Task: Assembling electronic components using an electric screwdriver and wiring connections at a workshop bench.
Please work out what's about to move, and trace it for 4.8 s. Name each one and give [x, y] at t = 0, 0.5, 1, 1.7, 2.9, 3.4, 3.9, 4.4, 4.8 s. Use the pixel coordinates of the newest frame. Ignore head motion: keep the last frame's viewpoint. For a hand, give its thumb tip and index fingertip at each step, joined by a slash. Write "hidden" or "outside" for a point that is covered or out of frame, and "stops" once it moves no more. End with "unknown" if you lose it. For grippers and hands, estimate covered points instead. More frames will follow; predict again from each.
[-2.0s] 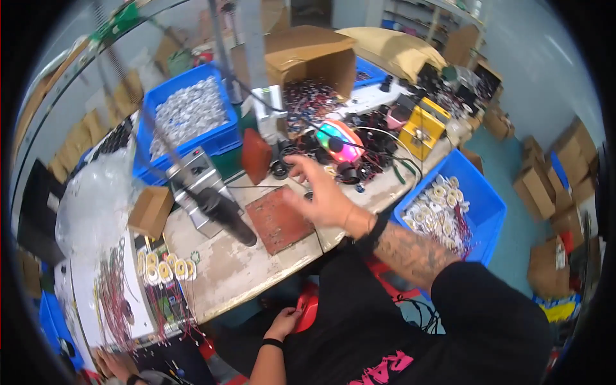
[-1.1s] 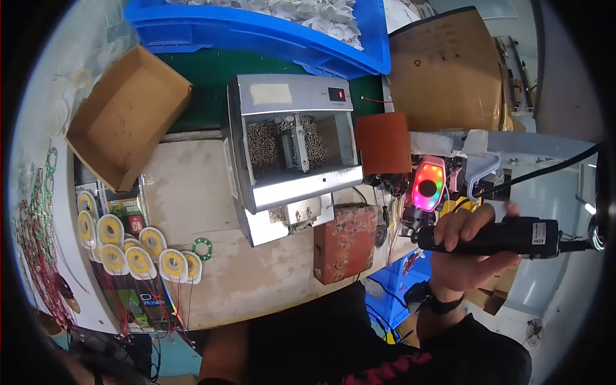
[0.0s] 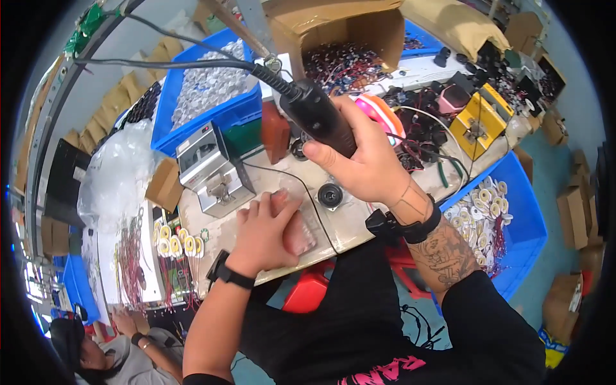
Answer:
black electric screwdriver: [320, 117] [287, 140] [285, 156] [311, 164] [316, 177] [303, 182] [300, 185] stops
worn reddish square work block: [292, 226] [245, 231] [229, 233] stops
white and yellow wired LED module: [190, 245] [190, 245] [190, 245] [190, 245] [205, 249] [209, 252] [208, 256] [191, 241] [196, 244]
left hand: [289, 257]/[298, 200] [266, 260]/[228, 224] [205, 178]/[189, 167] [176, 260]/[173, 258] [216, 257]/[207, 250] [221, 260]/[212, 255] [220, 262]/[211, 256] [200, 246]/[192, 242] [206, 250]/[197, 246]
right hand: [303, 152]/[315, 116] [265, 170]/[278, 142] [253, 187]/[269, 152] [286, 185]/[291, 154] [288, 202]/[297, 170] [273, 205]/[286, 175] [273, 212]/[284, 177] [271, 222]/[283, 187] [273, 220]/[284, 186]

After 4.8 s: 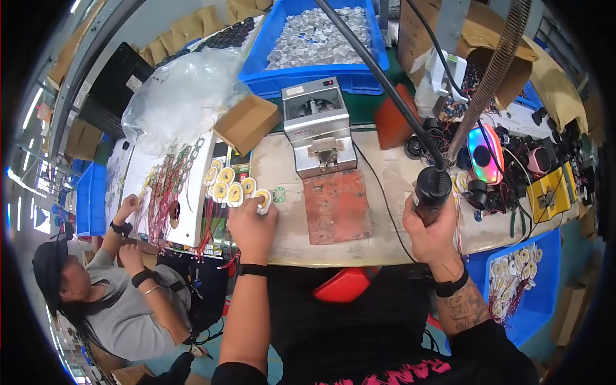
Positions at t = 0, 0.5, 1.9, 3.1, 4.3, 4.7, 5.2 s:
black electric screwdriver: [432, 191] [431, 193] [363, 95] [326, 128] [314, 135] [304, 148] [295, 144]
white and yellow wired LED module: [262, 199] [230, 193] [320, 207] [317, 197] [310, 204] [306, 209] [303, 209]
left hand: [270, 209]/[262, 201] [242, 200]/[231, 196] [320, 223]/[316, 207] [326, 214]/[321, 202] [327, 214]/[314, 188] [325, 214]/[314, 196] [322, 209]/[312, 196]
right hand: [404, 217]/[415, 184] [401, 218]/[413, 182] [349, 119]/[344, 91] [314, 156]/[309, 122] [301, 162]/[296, 128] [289, 180]/[286, 138] [289, 173]/[285, 137]

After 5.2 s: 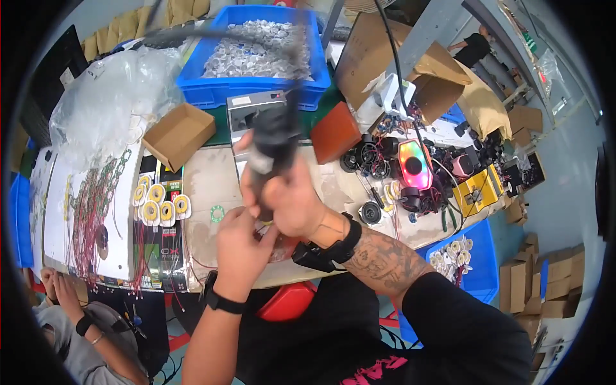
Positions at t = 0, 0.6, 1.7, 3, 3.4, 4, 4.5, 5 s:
black electric screwdriver: [270, 154] [290, 121] [302, 136] [281, 159] [264, 166] [297, 117] [310, 147] [308, 107]
white and yellow wired LED module: [262, 226] [236, 204] stops
white and yellow wired LED module: hidden [267, 217] [271, 212] [265, 228] [264, 231] [226, 199] stops
left hand: [270, 225]/[258, 212] [247, 214]/[232, 204] [279, 228]/[271, 214] [273, 231]/[259, 210] [271, 229]/[258, 207] [253, 225]/[242, 211] [278, 231]/[273, 217] [277, 232]/[273, 219]
right hand: [279, 185]/[247, 147] [282, 143]/[266, 119] [300, 156]/[273, 137] [278, 193]/[254, 150] [267, 200]/[243, 152] [288, 138]/[273, 117] [309, 165]/[283, 139] [292, 133]/[271, 110]

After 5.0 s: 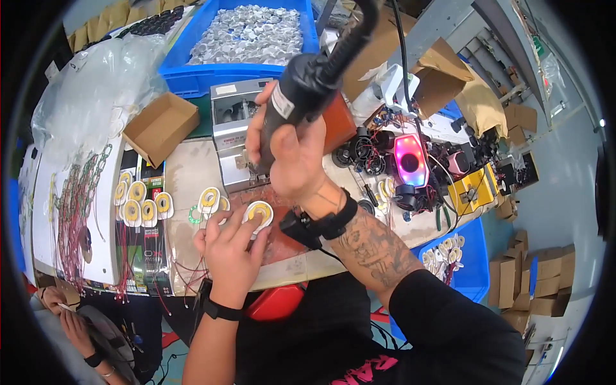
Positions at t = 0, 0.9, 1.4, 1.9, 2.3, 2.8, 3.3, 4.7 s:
black electric screwdriver: [295, 101] [300, 123] [284, 140] [284, 112] [294, 106] [310, 118] [279, 109] [287, 84]
white and yellow wired LED module: [258, 216] [258, 216] [257, 218] [257, 217] [257, 216] [258, 215] [256, 216] [212, 206]
left hand: [263, 234]/[258, 220] [263, 234]/[248, 214] [263, 233]/[247, 213] [263, 236]/[249, 215] [264, 235]/[250, 214] [264, 235]/[250, 215] [263, 235]/[248, 216] [227, 226]/[208, 208]
right hand: [277, 133]/[253, 104] [293, 151]/[269, 118] [281, 168]/[250, 131] [274, 133]/[257, 108] [287, 126]/[266, 102] [313, 131]/[280, 103] [279, 117]/[256, 111] [277, 107]/[255, 91]

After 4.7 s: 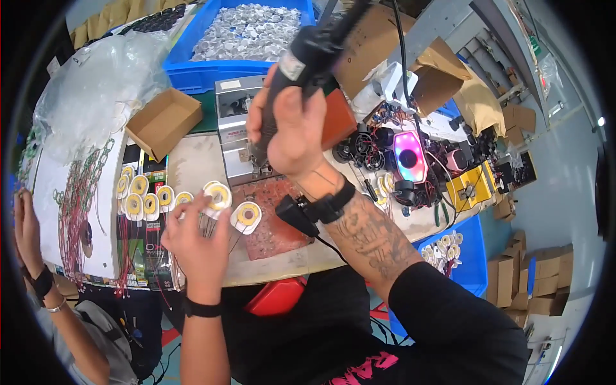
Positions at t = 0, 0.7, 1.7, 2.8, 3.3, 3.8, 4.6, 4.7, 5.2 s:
black electric screwdriver: [296, 77] [300, 136] [280, 105] [285, 158] [306, 155] [320, 141] [261, 152] [259, 156] [304, 155]
white and yellow wired LED module: [218, 196] [200, 188] stops
white and yellow wired LED module: [246, 217] [258, 215] [259, 214] [256, 219] [244, 208] [248, 207] [250, 221] [250, 221] [243, 208]
left hand: [230, 218]/[212, 200] [265, 230]/[259, 217] [264, 231]/[251, 207] [265, 232]/[246, 207] [257, 227]/[254, 220] [260, 226]/[257, 219] [255, 229]/[246, 213] [255, 228]/[245, 212] [246, 225]/[233, 211]
right hand: [288, 97]/[264, 84] [301, 162]/[267, 133] [267, 123]/[258, 101] [280, 193]/[254, 153] [314, 197]/[260, 149] [338, 168]/[276, 138] [253, 186]/[236, 148] [250, 190]/[234, 151] [305, 195]/[264, 150]

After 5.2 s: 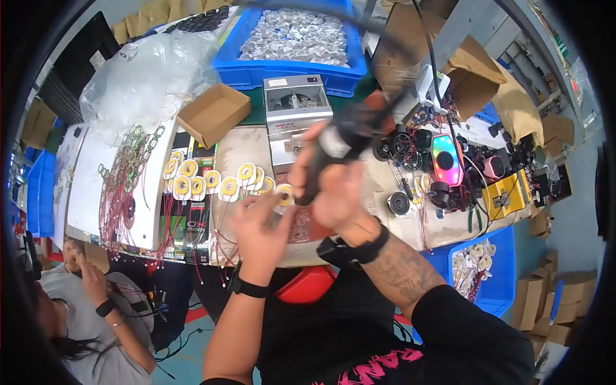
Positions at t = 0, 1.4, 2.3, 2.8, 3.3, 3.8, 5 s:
black electric screwdriver: [339, 144] [430, 182] [426, 193] [433, 196] [429, 200] [427, 200] [420, 203]
silver screw feeder machine: [296, 120] [306, 120] [322, 120] stops
white and yellow wired LED module: [267, 186] [267, 186] [267, 186] [279, 175] [282, 166] stops
white and yellow wired LED module: [257, 178] [257, 178] [257, 178] [282, 147] stops
white and yellow wired LED module: [246, 174] hidden [238, 166] [262, 146] stops
white and yellow wired LED module: [229, 189] [229, 189] [229, 189] [229, 189] [229, 189] [238, 191] [180, 183]
left hand: [285, 211]/[274, 198] [273, 124]/[256, 116] [258, 195]/[247, 167] [282, 185]/[270, 156] [269, 200]/[260, 173] [242, 209]/[235, 196] [187, 193]/[174, 186]
right hand: [336, 176]/[305, 140] [431, 209]/[399, 171] [424, 219]/[398, 182] [430, 214]/[406, 181] [432, 213]/[403, 189] [416, 220]/[399, 185] [411, 222]/[395, 186]

